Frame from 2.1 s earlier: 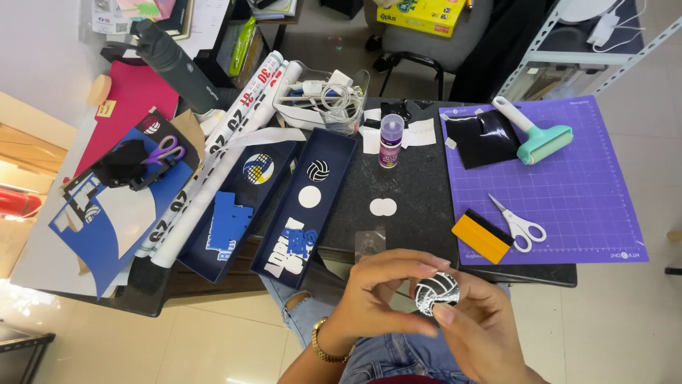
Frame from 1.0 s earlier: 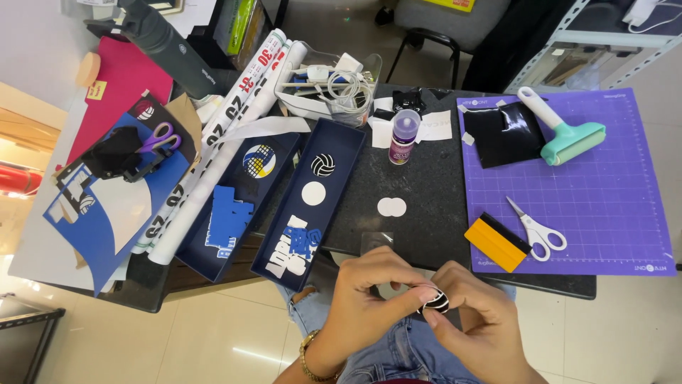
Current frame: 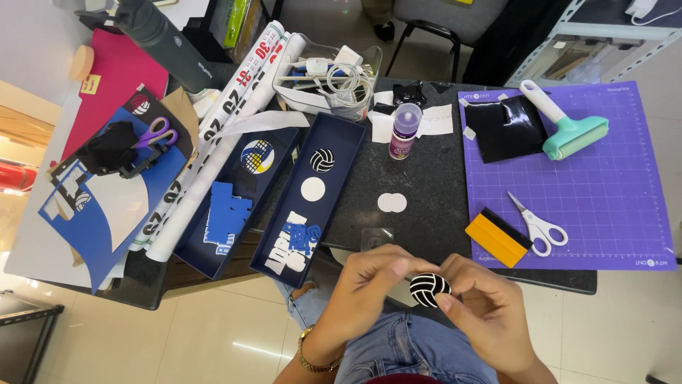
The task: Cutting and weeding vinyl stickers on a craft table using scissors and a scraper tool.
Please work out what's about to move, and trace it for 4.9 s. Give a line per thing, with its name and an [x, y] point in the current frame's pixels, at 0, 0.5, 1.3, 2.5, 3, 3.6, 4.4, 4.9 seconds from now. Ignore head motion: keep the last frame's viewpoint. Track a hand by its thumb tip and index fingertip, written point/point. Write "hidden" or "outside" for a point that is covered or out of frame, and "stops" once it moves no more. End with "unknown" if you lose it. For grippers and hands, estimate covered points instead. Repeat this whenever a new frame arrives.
small black-and-white volleyball sticker: [429, 290] [429, 230] [430, 227] [430, 227] [430, 227] [432, 225] [321, 156] [340, 142]
mint and white roller: [567, 130] [567, 130] [612, 120] [440, 236] [443, 245] [466, 264] [575, 184] [575, 184]
left hand: [408, 259]/[436, 269] [426, 232]/[424, 226] [425, 252]/[428, 236] [374, 224]/[389, 199] [372, 220]/[388, 196] [417, 242]/[429, 227] [309, 161]/[320, 153] [382, 196]/[379, 181]
right hand: [437, 295]/[449, 309] [564, 155]/[572, 151] [617, 130]/[625, 114] [443, 269]/[445, 231] [447, 276]/[450, 238] [476, 298]/[475, 259] [558, 224]/[585, 203] [504, 227]/[509, 211]

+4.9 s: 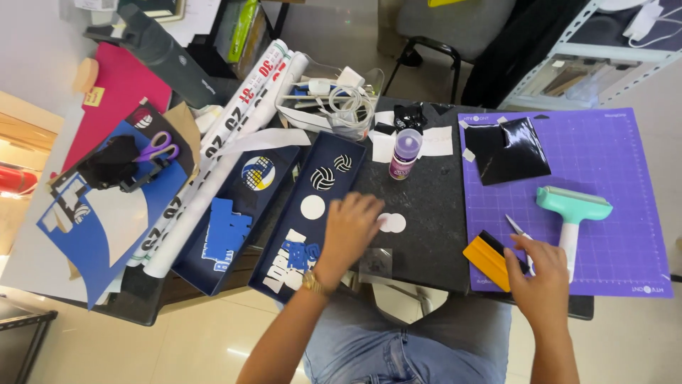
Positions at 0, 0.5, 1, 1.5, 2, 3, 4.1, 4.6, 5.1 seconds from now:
white scissors: [522, 235] [522, 235] [522, 235] [522, 235] [522, 235] hidden outside outside outside
large glossy black vinyl sheet: [510, 150] [510, 150] [502, 152] [509, 154] [487, 246] [481, 282] [493, 315] [494, 340] [505, 342]
left hand: [384, 219]/[381, 204] [368, 276]/[369, 292] [361, 288]/[354, 312] [369, 292]/[369, 297] [470, 273]/[454, 208] [446, 321]/[457, 300] outside/[479, 349] outside/[480, 369] outside/[485, 383]
right hand: [506, 254]/[511, 238] [431, 242]/[428, 233] [505, 150]/[539, 145] [509, 153]/[541, 144] [491, 261]/[506, 208] [549, 272]/[552, 279] outside outside outside

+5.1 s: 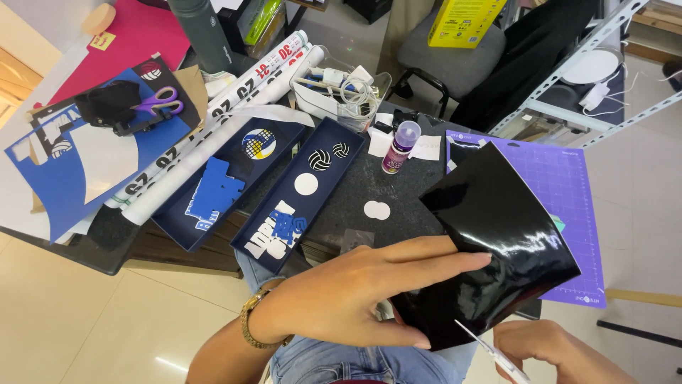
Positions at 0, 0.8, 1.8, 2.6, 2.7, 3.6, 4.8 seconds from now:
white scissors: [497, 355] [482, 356] [482, 355] [479, 355] [479, 356] [465, 332] [461, 283]
large glossy black vinyl sheet: [493, 240] [508, 249] [513, 237] [509, 245] [509, 245] [488, 211] [465, 202]
small black vinyl square: hidden hidden hidden hidden hidden [427, 293] [467, 220]
left hand: [427, 342]/[480, 256] [435, 351]/[493, 270] [446, 341]/[490, 259] [438, 349]/[486, 271] [439, 351]/[484, 273] [425, 325]/[467, 241] [452, 219]/[467, 201]
right hand: outside/[530, 380] [473, 380]/[503, 382] [495, 373]/[506, 371] [479, 363]/[496, 373] [511, 376]/[506, 367] [460, 363]/[477, 358] [451, 297]/[441, 319]

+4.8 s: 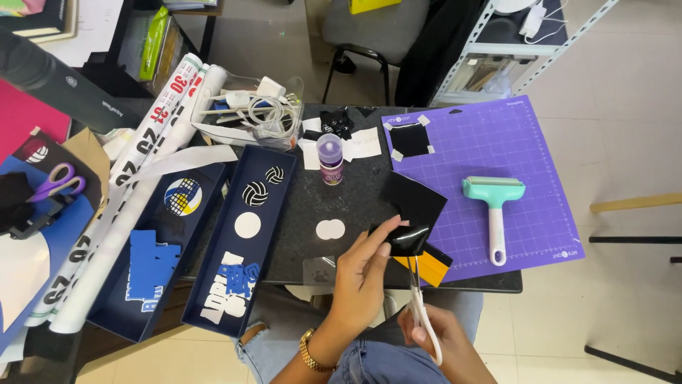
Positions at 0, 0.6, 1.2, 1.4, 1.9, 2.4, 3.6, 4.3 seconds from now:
white scissors: [419, 301] [416, 286] [413, 279] [399, 266] [472, 223] [456, 228] stops
large glossy black vinyl sheet: [415, 198] [415, 198] [415, 198] [415, 198] [415, 198] [387, 194] [400, 199] [400, 199]
small black vinyl square: [402, 240] [396, 244] [395, 249] [374, 243] [312, 243] [291, 286] [291, 304] [303, 276]
clear transfer tape piece: [319, 271] [319, 271] [319, 271] [319, 271] [319, 271] [319, 271] [319, 271] [339, 291]
left hand: [385, 245]/[398, 216] [391, 255]/[395, 221] [390, 254]/[395, 217] [379, 242]/[378, 210] [311, 245]/[303, 219] [297, 286]/[293, 267] [282, 311]/[282, 301] [292, 279]/[290, 271]
right hand: [410, 323]/[411, 339] [407, 312]/[408, 326] [401, 297]/[404, 315] [389, 280]/[403, 306] [475, 246]/[493, 229] [382, 223]/[383, 198] [365, 164]/[362, 161] [352, 292]/[360, 290]

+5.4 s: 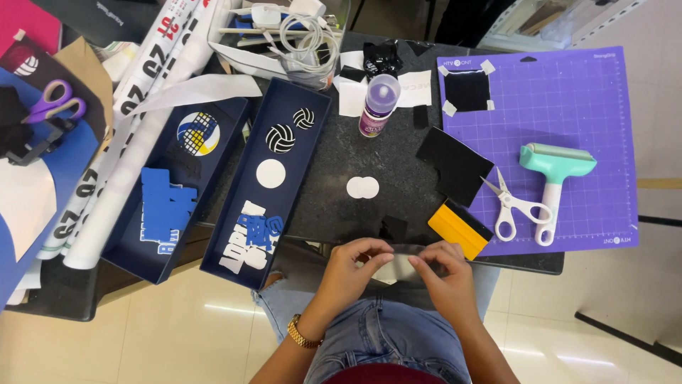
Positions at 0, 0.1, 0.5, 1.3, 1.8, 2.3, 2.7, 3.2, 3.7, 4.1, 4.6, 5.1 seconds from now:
orange scraper with black edge: [459, 228] [459, 228] [459, 228] [451, 224] [424, 225] [410, 202] [392, 223] [392, 228] [388, 229] [406, 209] [404, 225] [405, 232]
clear transfer tape piece: [401, 261] [401, 245] [394, 231] stops
left hand: [392, 255]/[394, 252] [387, 250]/[389, 236] [386, 224]/[382, 206] [380, 229]/[381, 220] [392, 261]/[390, 237] [380, 260]/[386, 244] [377, 260]/[384, 247] [378, 259]/[384, 245] [376, 259]/[383, 245] [376, 256]/[384, 244] stops
right hand: [410, 260]/[415, 265] [411, 253]/[416, 256] [404, 228]/[414, 241] [449, 224]/[473, 215] [408, 228]/[436, 203] [402, 211]/[415, 187] [384, 232]/[390, 200] [385, 236]/[391, 209] [378, 237]/[385, 209] [396, 217]/[407, 188] [395, 232]/[405, 205] [397, 239]/[406, 214]

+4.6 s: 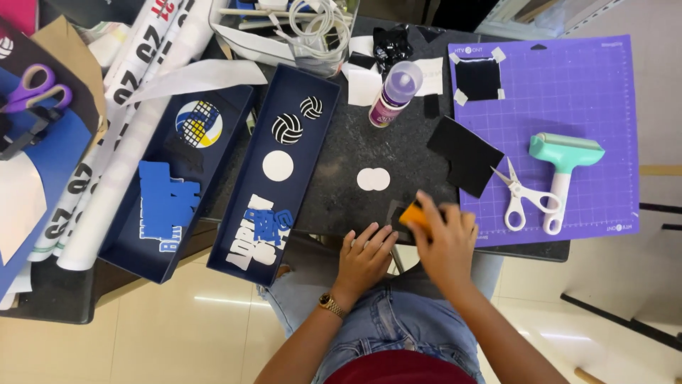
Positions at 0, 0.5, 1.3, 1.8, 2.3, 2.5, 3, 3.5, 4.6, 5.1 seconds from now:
orange scraper with black edge: [417, 218] [419, 225] [424, 231] [418, 216] [410, 214] [419, 196] [421, 204] [509, 189] [517, 213] [517, 213]
left hand: [387, 248]/[399, 233] [387, 247]/[400, 233] [388, 243]/[397, 236] [390, 246]/[397, 238] [385, 247]/[393, 249] [385, 246]/[390, 249] [384, 248]/[389, 250] [406, 252]/[405, 231] [428, 243]/[427, 239] [429, 243]/[425, 241]
right hand: [408, 224]/[419, 197] [411, 231]/[421, 207] [415, 238]/[424, 212] [409, 223]/[423, 196] [401, 221]/[410, 194] [410, 200]/[422, 176] [414, 210]/[424, 184] [491, 192]/[533, 163] unknown

